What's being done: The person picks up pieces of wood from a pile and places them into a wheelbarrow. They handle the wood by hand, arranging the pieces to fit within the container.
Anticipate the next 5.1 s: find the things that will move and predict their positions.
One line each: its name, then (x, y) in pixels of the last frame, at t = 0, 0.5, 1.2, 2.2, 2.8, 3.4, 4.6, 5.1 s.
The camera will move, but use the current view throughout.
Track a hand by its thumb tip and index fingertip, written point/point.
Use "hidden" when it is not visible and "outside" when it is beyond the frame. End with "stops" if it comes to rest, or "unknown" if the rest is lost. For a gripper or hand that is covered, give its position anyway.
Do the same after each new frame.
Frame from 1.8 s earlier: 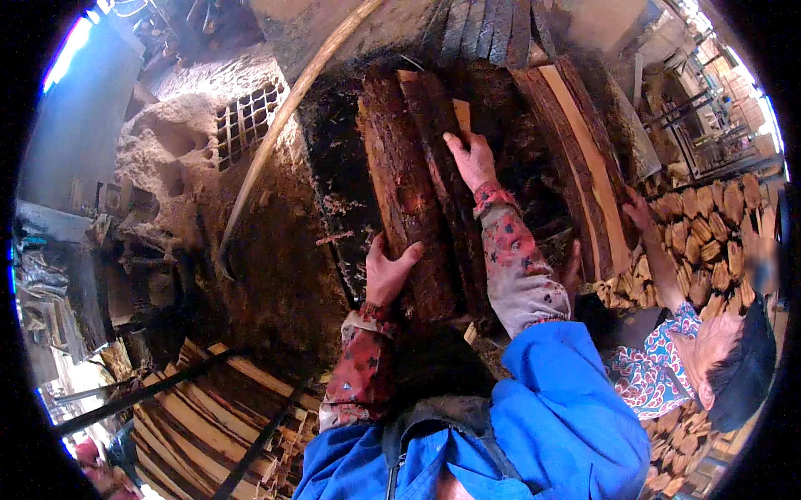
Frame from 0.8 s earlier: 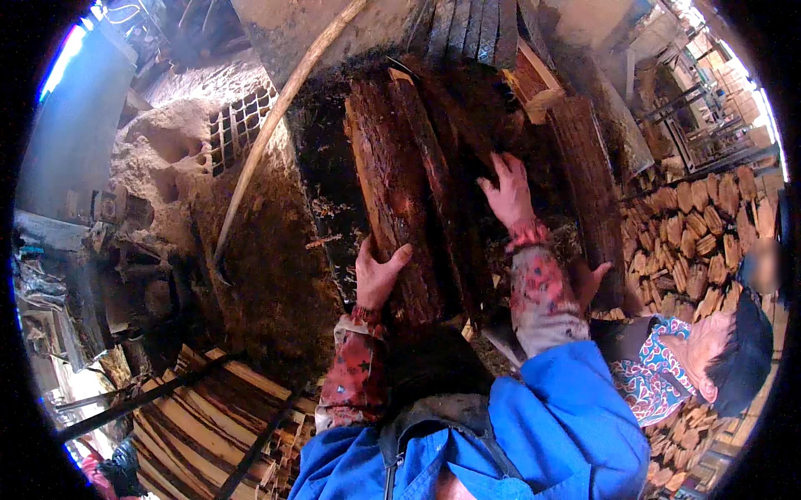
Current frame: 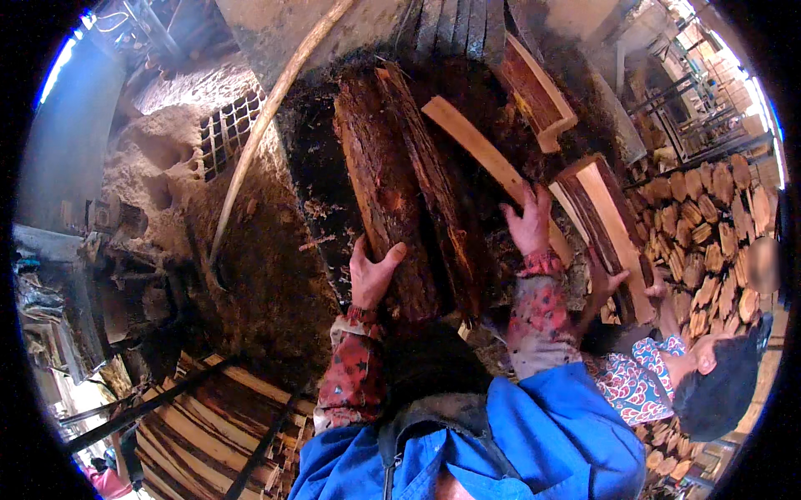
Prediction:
bundle of dark bark slabs: (403, 197) (400, 199) (400, 206) (390, 258) (384, 290) (376, 350) outside outside
narrow bark-backed slat: (494, 162) (483, 153) (445, 171) hidden hidden hidden hidden hidden
left hand: (403, 244)/(378, 232) (399, 248)/(376, 235) (399, 254)/(375, 241) (367, 314)/(377, 302) (395, 366)/(385, 338) (393, 441)/(379, 406) outside outside
right hand: (505, 207)/(522, 185) (513, 205)/(516, 195) (447, 196)/(459, 201) (433, 280)/(437, 259) (427, 303)/(422, 278) (425, 370)/(419, 338) (447, 489)/(419, 459) outside

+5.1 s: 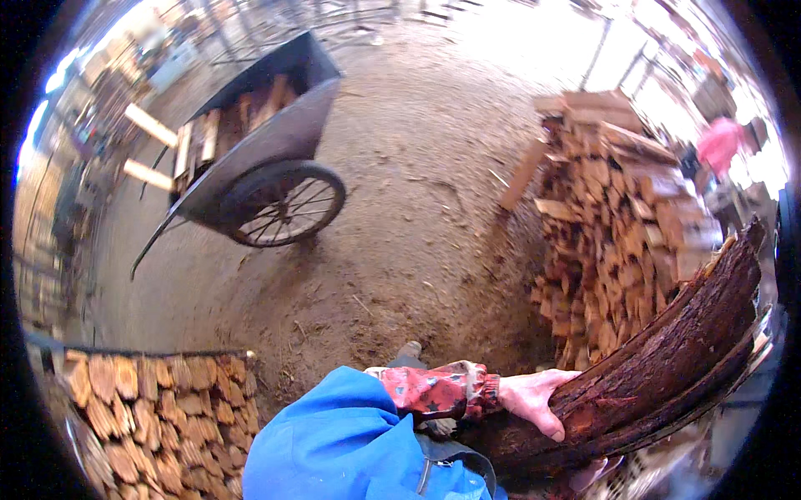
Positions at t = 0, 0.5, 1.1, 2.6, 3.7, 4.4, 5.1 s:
bundle of dark bark slabs: (645, 375) (570, 230) (410, 156) (285, 96) (285, 96) hidden hidden
left hand: (549, 449)/(598, 399) (527, 318)/(532, 274) (392, 205)/(389, 186) (285, 128)/(275, 133) (335, 173)/(338, 167) (392, 231)/(386, 232) (496, 304)/(489, 302)
right hand: (592, 446)/(613, 431) (587, 311)/(595, 286) (436, 174)/(438, 163) (322, 93)/(326, 86) (347, 213)/(357, 218) (420, 309)/(418, 318) (455, 368)/(448, 373)

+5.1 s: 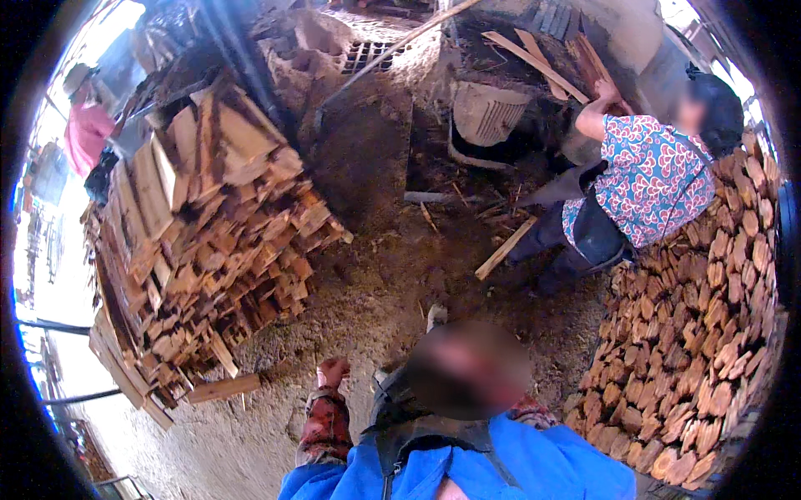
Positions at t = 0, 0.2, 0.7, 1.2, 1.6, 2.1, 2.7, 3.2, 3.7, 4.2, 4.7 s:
pale flat plank: (536, 65) (536, 65) (536, 65) (536, 65) (527, 64) (528, 64) (527, 54) (533, 62) (516, 69) (504, 61) (502, 67)
pale flat plank: (541, 62) (541, 62) (541, 62) (541, 62) (541, 62) (534, 49) (531, 43) (529, 60) (510, 64) (499, 54) (493, 56)
left hand: (342, 358)/(344, 362) (365, 339)/(366, 346) (370, 316)/(370, 322) (378, 189)/(378, 197) (434, 160)/(430, 166) (457, 143)/(453, 151) (434, 124)/(431, 131) (449, 116)/(446, 123) (492, 69)/(488, 72) (508, 65)/(502, 67) (504, 67)/(500, 66)
right hand: (427, 354)/(435, 351) (459, 311)/(464, 310) (477, 230)/(487, 234) (517, 152)/(521, 155) (554, 85)/(565, 80) (545, 98)/(560, 88) (538, 86)/(552, 80) (536, 103)/(549, 86) (506, 112)/(524, 97) (496, 102)/(512, 85) (521, 82)/(528, 78)

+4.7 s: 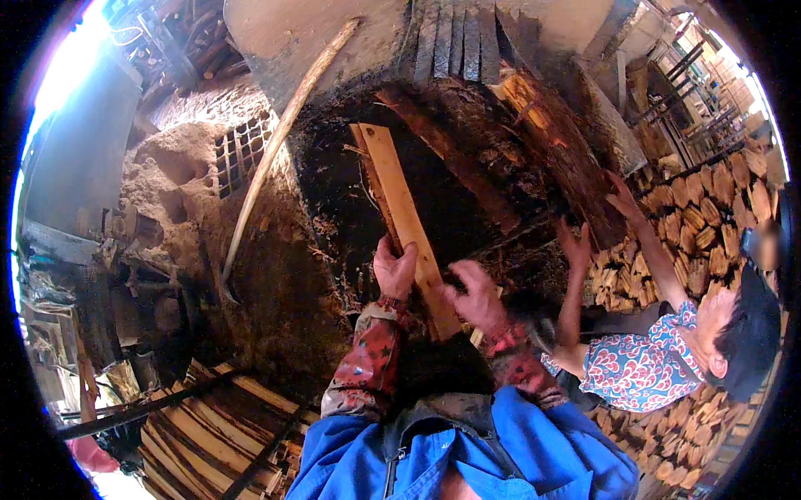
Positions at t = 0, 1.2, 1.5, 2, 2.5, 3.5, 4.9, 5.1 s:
reddish bark slab: (448, 156) (423, 220) (415, 216) (406, 206) (406, 204) (408, 208) hidden hidden
pale plank with a knot: hidden hidden hidden (448, 145) (430, 135) (425, 192) (413, 207) (413, 207)
left hand: (411, 242)/(403, 234) (414, 237)/(406, 234) (424, 241)/(410, 234) (422, 235)/(409, 227) (419, 228)/(405, 223) (418, 232)/(405, 226) stops
right hand: (445, 287)/(454, 263) (455, 309)/(468, 275) (448, 317)/(458, 282) (459, 287)/(468, 261) (484, 193)/(498, 163) (455, 282)/(471, 256) (469, 224)/(481, 189) (475, 235)/(490, 197)

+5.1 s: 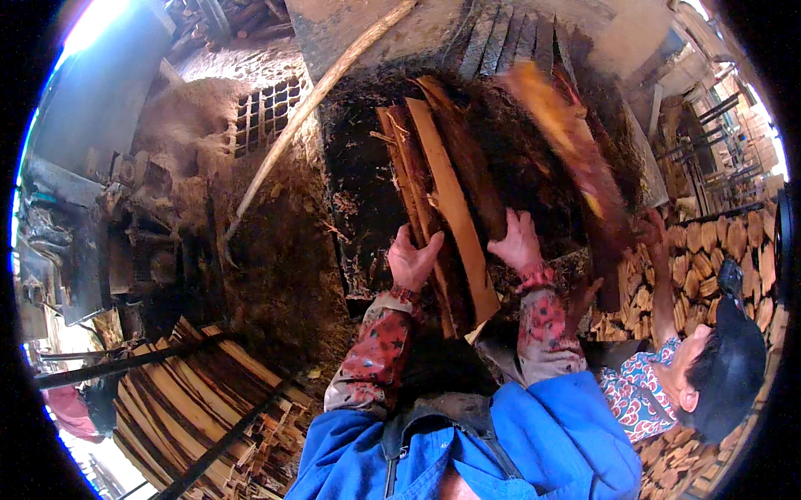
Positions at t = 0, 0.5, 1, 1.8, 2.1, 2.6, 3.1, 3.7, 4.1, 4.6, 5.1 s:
narrow dark bark slab: (471, 160) (483, 206) (483, 204) (465, 209) hidden hidden hidden hidden hidden hidden hidden
orange-streaked bark slab: hidden (471, 164) (471, 164) (438, 170) (435, 192) (437, 203) (440, 204) (438, 207) (438, 212) stops
thin bark-covered strip: hidden hidden hidden hidden hidden (465, 139) (472, 144) (467, 205) stops
bark slab with yellow tip: hidden hidden hidden hidden hidden hidden hidden hidden (477, 138) (461, 123) (461, 171)
right hand: (492, 242)/(514, 207) (492, 273)/(512, 240) (506, 252)/(504, 252) (501, 229)/(515, 196) (460, 266)/(491, 235) (482, 233)/(494, 215) (499, 216)/(504, 196) (478, 295)/(493, 273) (486, 282)/(497, 264) (500, 191)/(507, 163) (484, 228)/(493, 206)

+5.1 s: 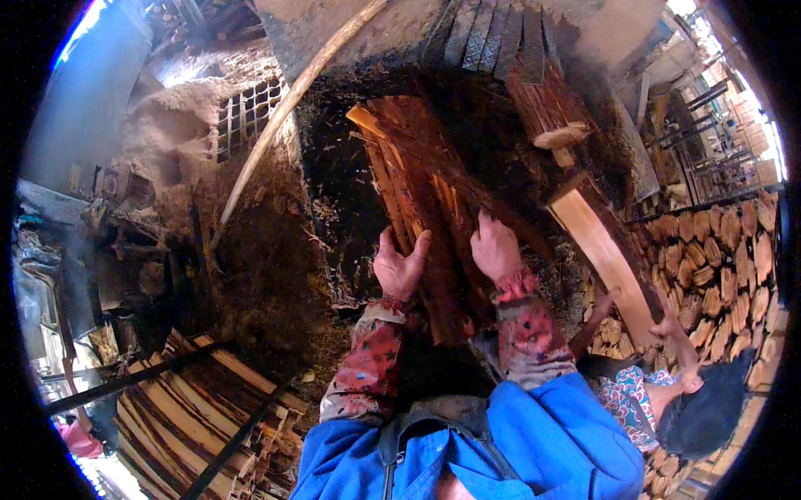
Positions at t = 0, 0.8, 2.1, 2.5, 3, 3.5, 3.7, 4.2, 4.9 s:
bark slab with yellow tip: (448, 172) (431, 184) (471, 197) (437, 185) (435, 196) (430, 198) (432, 198) (440, 197) (435, 191)
right hand: (474, 232)/(483, 208) (498, 244)/(505, 210) (494, 226)/(492, 206) (449, 256)/(470, 217) (454, 278)/(473, 247) stops

